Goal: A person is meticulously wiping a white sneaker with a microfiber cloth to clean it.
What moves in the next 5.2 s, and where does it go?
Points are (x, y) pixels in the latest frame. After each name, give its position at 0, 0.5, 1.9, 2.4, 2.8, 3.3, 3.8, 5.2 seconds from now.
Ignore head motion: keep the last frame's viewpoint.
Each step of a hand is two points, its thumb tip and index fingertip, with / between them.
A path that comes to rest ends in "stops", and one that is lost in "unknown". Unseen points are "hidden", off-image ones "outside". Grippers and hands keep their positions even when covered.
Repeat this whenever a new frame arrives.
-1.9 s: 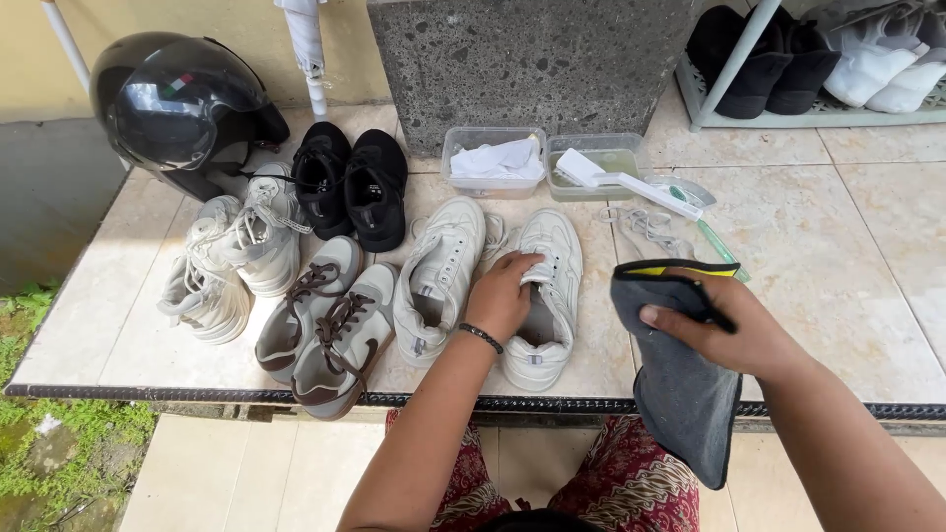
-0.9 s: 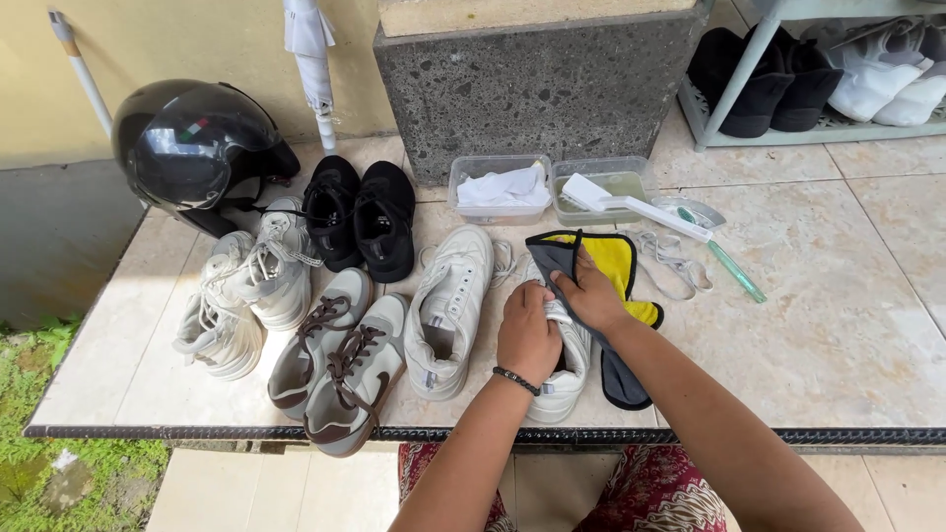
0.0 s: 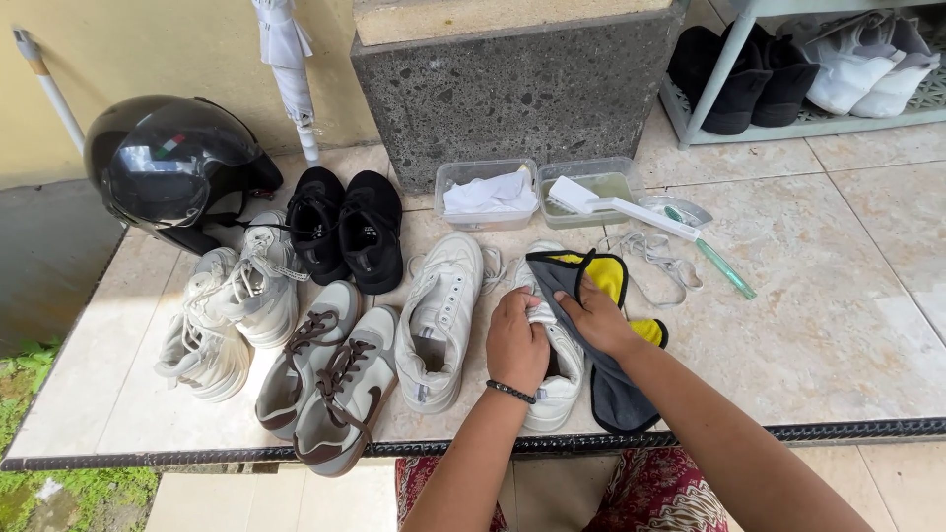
grey and yellow microfiber cloth: (609, 318) (605, 357) (617, 373) (593, 307) (591, 322) (612, 363) (618, 389) (602, 353)
left hand: (530, 323)/(535, 308) (530, 320)/(536, 316) (523, 323)/(529, 312) (522, 327)/(530, 320) (522, 325)/(529, 319) (521, 324)/(529, 314) (520, 319)/(526, 311) (533, 320)/(519, 320)
right hand: (559, 291)/(559, 274) (561, 300)/(557, 286) (573, 316)/(568, 331) (521, 251)/(530, 239) (546, 256)/(550, 246) (565, 296)/(563, 283) (588, 324)/(591, 346) (573, 288)/(558, 299)

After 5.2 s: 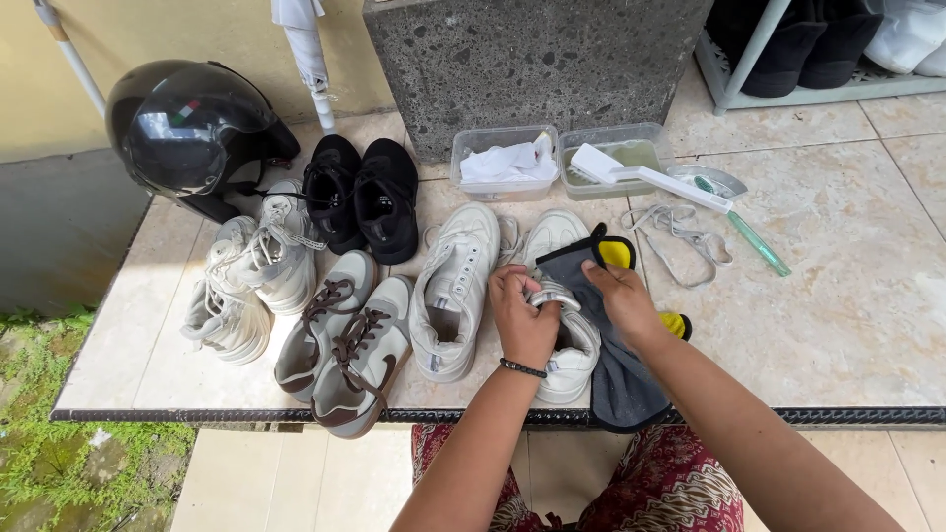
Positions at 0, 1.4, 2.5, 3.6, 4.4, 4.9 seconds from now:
left hand: (548, 298)/(534, 297) (544, 297)/(530, 295) (543, 286)/(524, 303) (549, 295)/(536, 285) (559, 282)/(548, 285) (534, 279)/(528, 287)
right hand: (593, 265)/(576, 276) (539, 309)/(552, 267) (549, 277)/(538, 279) (600, 294)/(581, 303) (562, 293)/(575, 281) (565, 318)/(575, 300)

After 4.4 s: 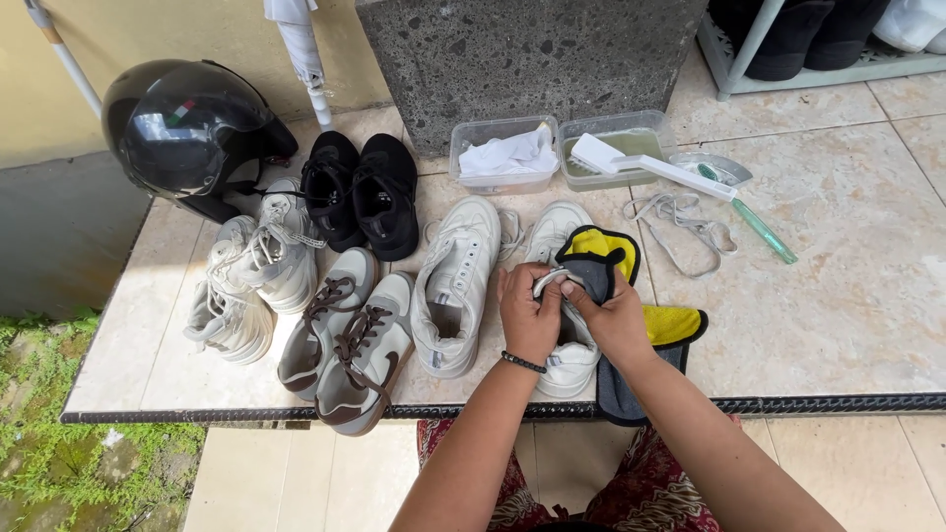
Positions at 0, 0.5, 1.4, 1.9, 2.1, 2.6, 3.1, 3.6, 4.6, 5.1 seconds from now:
grey and yellow microfiber cloth: (628, 318) (632, 313) (639, 326) (638, 325) (640, 327) (639, 341) (631, 328) (651, 334) (684, 292) (640, 280)
left hand: (561, 274)/(550, 277) (536, 271)/(530, 279) (538, 292)/(549, 297) (538, 294)/(547, 301) (541, 295)/(549, 302) (577, 295)/(569, 310) (566, 294)/(557, 306) (555, 298)/(548, 307) stops
right hand: (565, 285)/(577, 273) (568, 310)/(578, 291) (588, 282)/(608, 260) (591, 283)/(596, 259) (594, 278)/(599, 256) (601, 289)/(602, 282) (585, 252)/(590, 238) (676, 275)/(677, 276) (738, 206)/(746, 213) (594, 256)/(588, 233)

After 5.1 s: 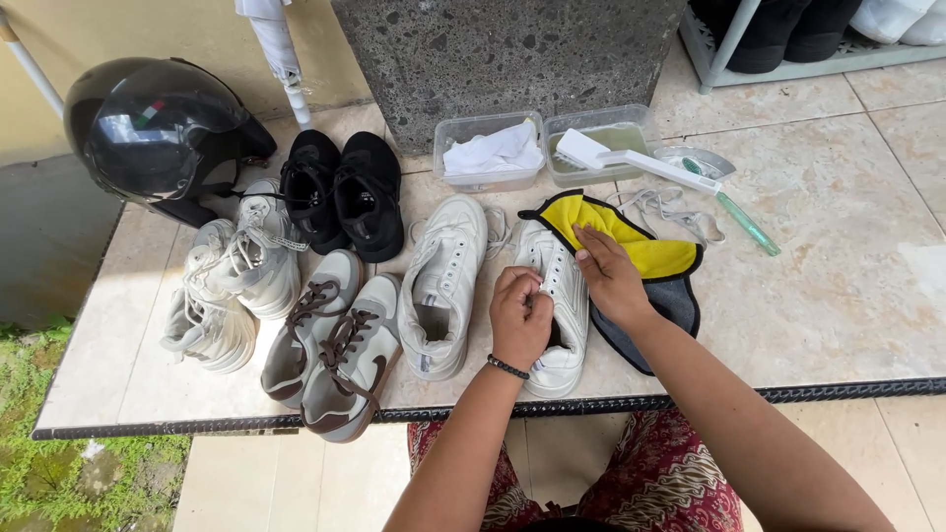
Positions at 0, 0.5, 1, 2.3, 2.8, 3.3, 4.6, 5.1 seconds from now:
grey and yellow microfiber cloth: (628, 273) (620, 331) (626, 342) (657, 358) (635, 359) (611, 338) (618, 354) (602, 347)
white sneaker without laces: (554, 301) (552, 296) (556, 294) (557, 292) stops
left hand: (539, 292)/(531, 306) (543, 289)/(536, 301) (542, 286)/(536, 301) (585, 353)/(565, 351) (567, 306)/(564, 323) (565, 285)/(574, 316) (584, 295)/(592, 326) (569, 287)/(589, 300)
right hand: (582, 251)/(575, 228) (564, 272)/(559, 258) (574, 296)/(567, 283) (589, 353)/(586, 343) (600, 318)/(603, 316) (589, 309)/(590, 277) (613, 307)/(615, 304) (595, 371)/(597, 339)

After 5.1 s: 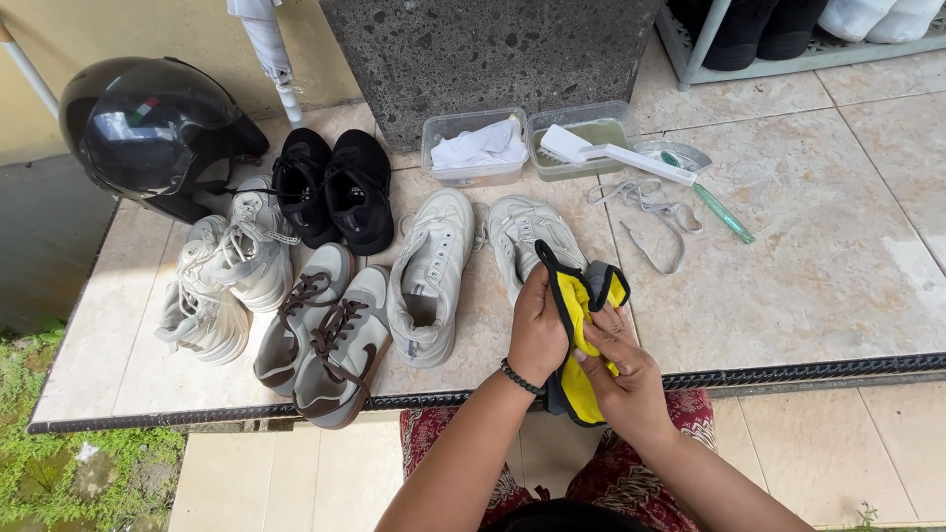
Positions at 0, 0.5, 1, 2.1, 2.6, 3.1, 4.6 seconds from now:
grey and yellow microfiber cloth: (584, 332) (584, 341) (631, 312) (653, 263) (596, 273) (606, 286) (613, 304)
white sneaker without laces: (540, 273) (537, 275) (538, 289) (538, 278) (532, 292) (535, 297) (539, 301)
left hand: (551, 274)/(571, 287) (575, 306)/(572, 325) (572, 351)/(540, 349) (543, 339)/(540, 339) (570, 352)/(569, 348) (575, 352)/(572, 350) (558, 351)/(550, 291)
right hand: (578, 356)/(579, 324) (593, 319)/(578, 283) (709, 250)/(677, 223) (731, 196)/(697, 181) (549, 241)/(549, 219) (556, 241)/(560, 245) (568, 230)/(575, 256)

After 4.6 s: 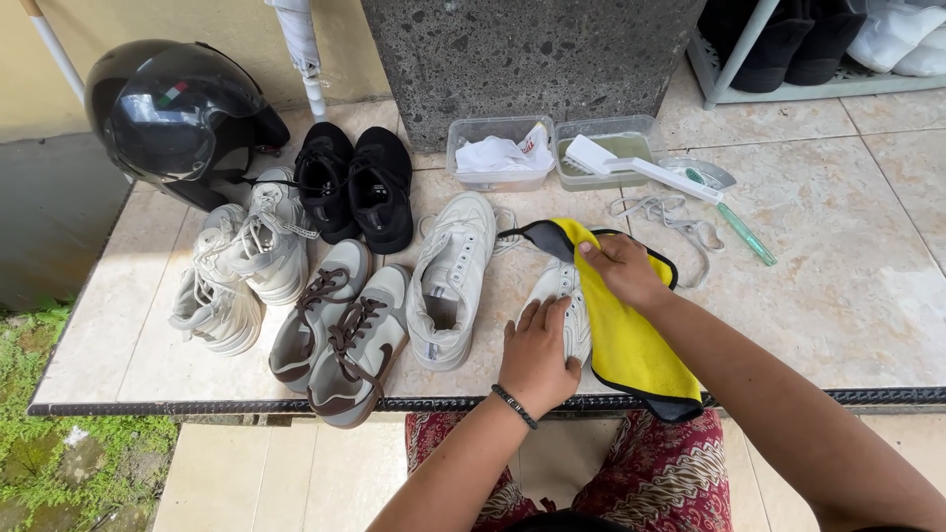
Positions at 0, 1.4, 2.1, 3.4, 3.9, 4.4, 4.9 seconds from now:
grey and yellow microfiber cloth: (628, 318) (650, 228) (439, 254) (550, 302) (524, 295) (546, 300) (567, 301)
white sneaker without laces: (556, 310) (572, 311) (572, 310) (626, 298) (594, 305) (622, 299) (635, 304)
left hand: (572, 362)/(567, 301) (606, 334)/(573, 287) (400, 206)/(402, 194) (604, 255)/(593, 209) (578, 302)/(572, 282) (598, 277)/(591, 283) (641, 266)/(609, 215)
right hand: (587, 241)/(592, 267) (684, 167)/(661, 170) (546, 337)/(585, 262) (641, 288)/(633, 267) (630, 287)/(620, 266) (646, 291)/(639, 272) (645, 298)/(637, 280)

